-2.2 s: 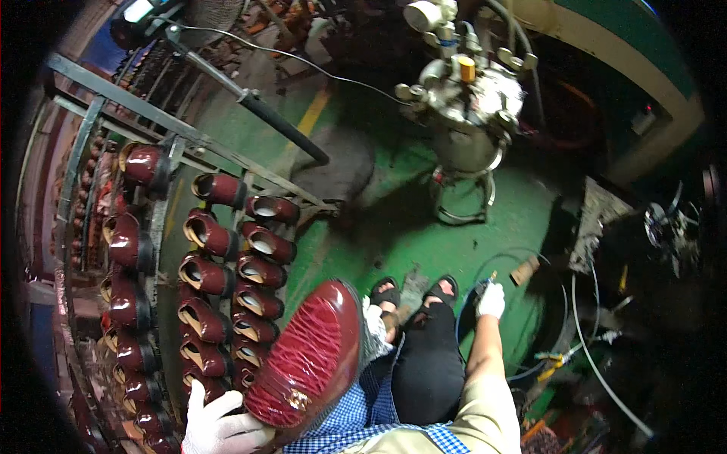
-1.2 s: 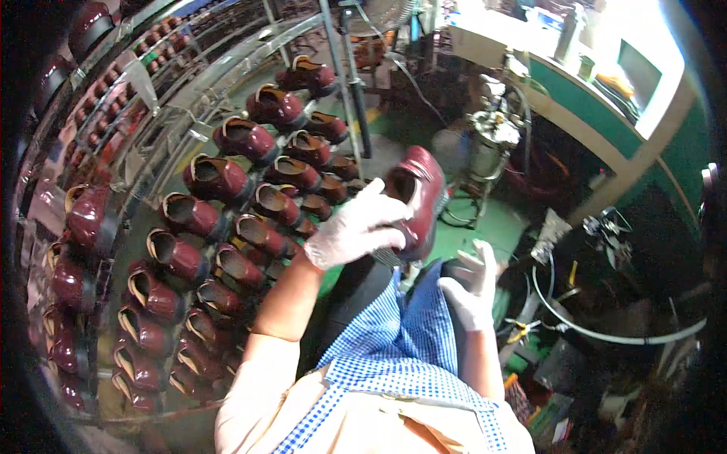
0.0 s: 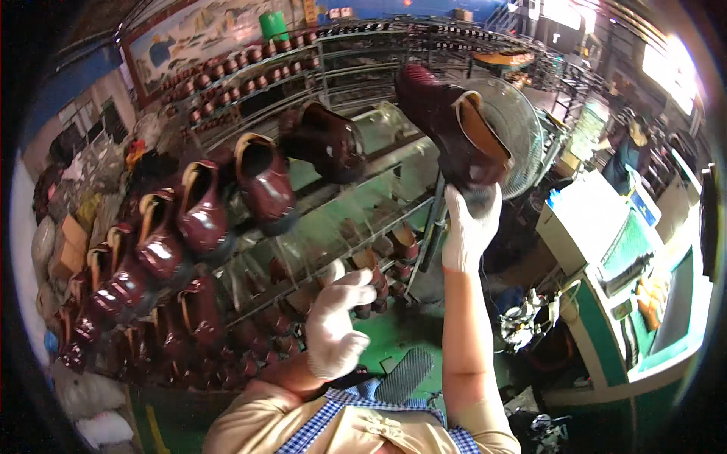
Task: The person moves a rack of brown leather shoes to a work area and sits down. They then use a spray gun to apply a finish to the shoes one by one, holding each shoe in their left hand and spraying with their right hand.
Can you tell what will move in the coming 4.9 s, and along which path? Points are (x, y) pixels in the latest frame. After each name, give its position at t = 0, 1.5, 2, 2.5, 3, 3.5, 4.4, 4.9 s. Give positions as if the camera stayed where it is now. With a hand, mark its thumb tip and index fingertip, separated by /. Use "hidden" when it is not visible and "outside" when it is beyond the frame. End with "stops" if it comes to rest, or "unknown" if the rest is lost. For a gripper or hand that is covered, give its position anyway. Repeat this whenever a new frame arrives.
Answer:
glossy maroon leather shoe: (457, 127) (393, 126) (393, 126) (393, 126) (393, 126) (393, 126) hidden hidden
wheeled rack of maroon shoes: (261, 250) (267, 263) (273, 259) (252, 258) (260, 255) (266, 223) (431, 195) (431, 195)
left hand: (370, 338)/(363, 284) (124, 275)/(130, 247) (151, 242)/(136, 226) (124, 252)/(123, 232) (135, 272)/(121, 254) (152, 296)/(157, 294) (474, 179)/(475, 183) (525, 144)/(528, 150)
right hand: (450, 189)/(484, 171) (401, 135)/(397, 112) (393, 136)/(383, 113) (394, 135)/(387, 110) (423, 120)/(408, 116) (380, 130)/(371, 138) (582, 216)/(578, 216) (621, 175)/(619, 178)

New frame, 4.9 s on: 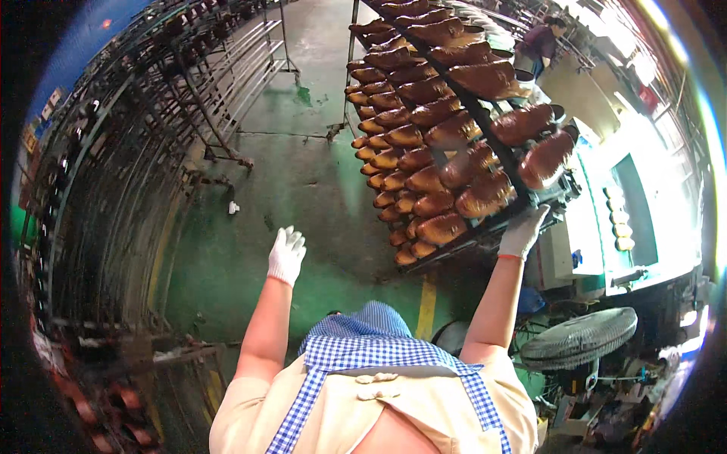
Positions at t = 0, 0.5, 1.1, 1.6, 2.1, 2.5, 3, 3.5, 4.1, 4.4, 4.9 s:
wheeled rack of brown shoes: (443, 136) (446, 123) (446, 145) (448, 141) (433, 133) (436, 129) (442, 136) (440, 145) (436, 171) (443, 174) (447, 172)
left hand: (279, 230)/(291, 228) (324, 93)/(336, 101) (355, 30)/(354, 36) (375, 41)/(371, 45) (371, 35)/(376, 42) (352, 39)/(358, 46) (366, 51)/(376, 59) (366, 66)/(372, 72) (379, 92)/(382, 90) (382, 98)/(384, 96) (391, 96)/(393, 95)
right hand: (545, 207)/(529, 195) (547, 243)/(544, 235) (540, 280)/(544, 268) (537, 288)/(543, 274) (528, 299)/(535, 301) (538, 298)/(539, 303) (537, 286)/(546, 288) (531, 276)/(541, 268) (495, 304)/(502, 296) (493, 309)/(500, 300) (508, 300)/(513, 285)

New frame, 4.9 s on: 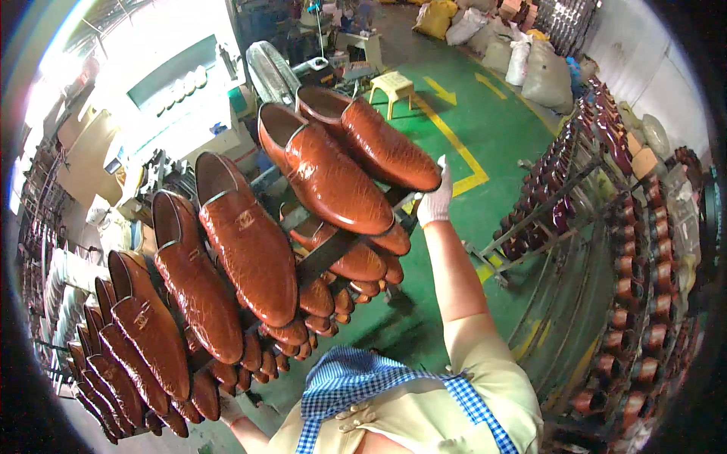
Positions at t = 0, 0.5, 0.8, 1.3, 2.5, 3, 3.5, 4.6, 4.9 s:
wheeled rack of brown shoes: (256, 284) (259, 281) (256, 277) (246, 272) (244, 253) (252, 228) (295, 149) (318, 173) (302, 197)
left hand: (216, 381)/(210, 380) (217, 384)/(214, 384) (215, 384)/(213, 385) (212, 389)/(210, 391) (227, 388)/(229, 393) (233, 378)/(236, 382) (356, 274)/(361, 277) (286, 136)/(278, 167) (264, 167)/(260, 188)
right hand: (447, 156)/(429, 157) (452, 156)/(435, 147) (444, 149)/(426, 141) (415, 128)/(399, 130) (385, 101)/(373, 104) (367, 98)/(350, 104) (354, 103)/(349, 116) (461, 149)/(463, 152) (412, 141)/(415, 145)

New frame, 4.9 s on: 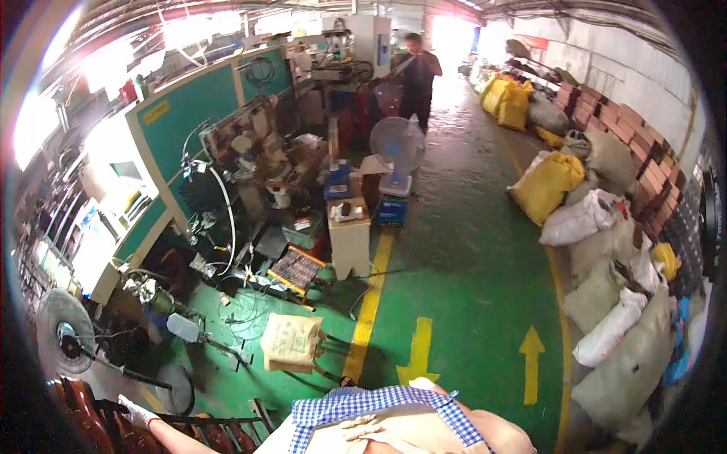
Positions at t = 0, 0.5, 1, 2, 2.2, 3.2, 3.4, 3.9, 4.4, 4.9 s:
wheeled rack of brown shoes: (136, 431) (163, 394) stops
left hand: (118, 394)/(120, 399) (134, 388)/(131, 397) (194, 335)/(186, 343) (176, 347)/(174, 352) (148, 375)/(148, 379) (319, 316)/(306, 326) (316, 300)/(308, 312) (330, 295)/(330, 298) (311, 290)/(310, 292) (339, 335)/(340, 336)
right hand: (404, 385)/(408, 387) (392, 347)/(392, 344) (393, 338)/(401, 341) (383, 310)/(389, 314) (385, 311)/(391, 316) (413, 271)/(418, 272) (426, 253)/(429, 256) (412, 262)/(418, 263) (379, 241)/(383, 244) (410, 257)/(417, 259)

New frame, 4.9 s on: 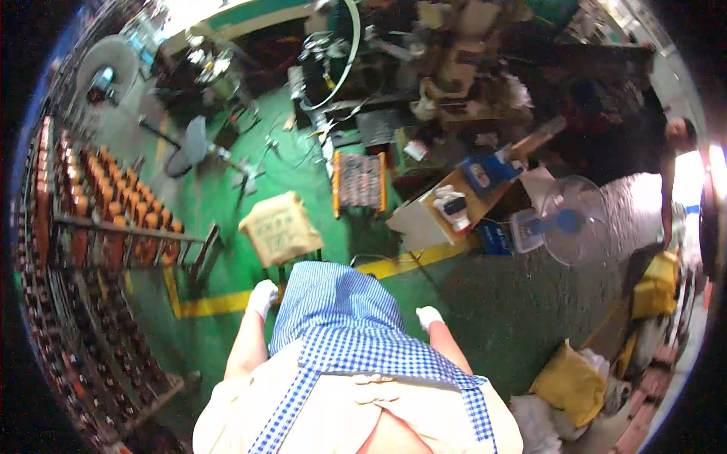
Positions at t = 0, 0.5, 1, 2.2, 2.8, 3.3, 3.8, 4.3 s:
wheeled rack of brown shoes: (114, 216) (114, 216) (114, 216) (104, 204) (104, 209) (103, 203) (102, 200) (96, 240)
left hand: (275, 287)/(275, 289) (172, 297)/(170, 293) (79, 280)/(79, 280) (74, 252)/(73, 259) (74, 251)/(77, 254) (76, 253)/(76, 254) (70, 255)/(62, 255) (76, 303)/(73, 299)
right hand: (414, 308)/(417, 314) (369, 285)/(371, 291) (211, 288)/(218, 281) (309, 312)/(315, 315) (311, 293)/(318, 299) (127, 240)/(133, 224) (73, 223)/(75, 217) (79, 277)/(81, 269)

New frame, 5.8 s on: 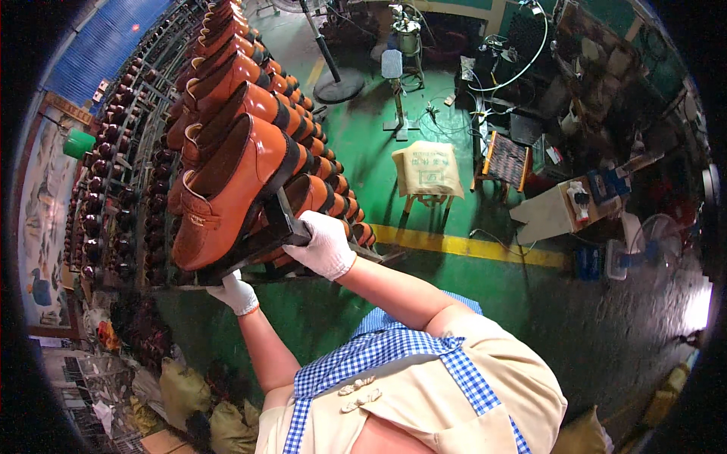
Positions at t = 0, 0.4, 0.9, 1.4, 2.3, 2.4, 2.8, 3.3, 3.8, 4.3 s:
wheeled rack of brown shoes: (261, 159) (217, 263) (203, 364) (222, 373) (348, 356) (334, 341) (306, 255) (437, 284) (428, 314) (428, 314)
left hand: (219, 262)/(199, 256) (211, 287)/(199, 279) (209, 268)/(192, 263) (212, 255)/(204, 245) (223, 252)/(216, 241) (219, 249)/(215, 240) (216, 239)/(214, 236) (216, 225)/(214, 222) (216, 231)/(183, 234) (227, 260)/(210, 254)
right hand: (286, 246)/(299, 235) (279, 292)/(290, 279) (267, 277)/(280, 266) (268, 265)/(282, 255) (296, 250)/(311, 236) (290, 249)/(304, 234) (276, 232)/(292, 219) (403, 298)/(413, 271) (488, 380)/(483, 388) (477, 333)/(478, 335)

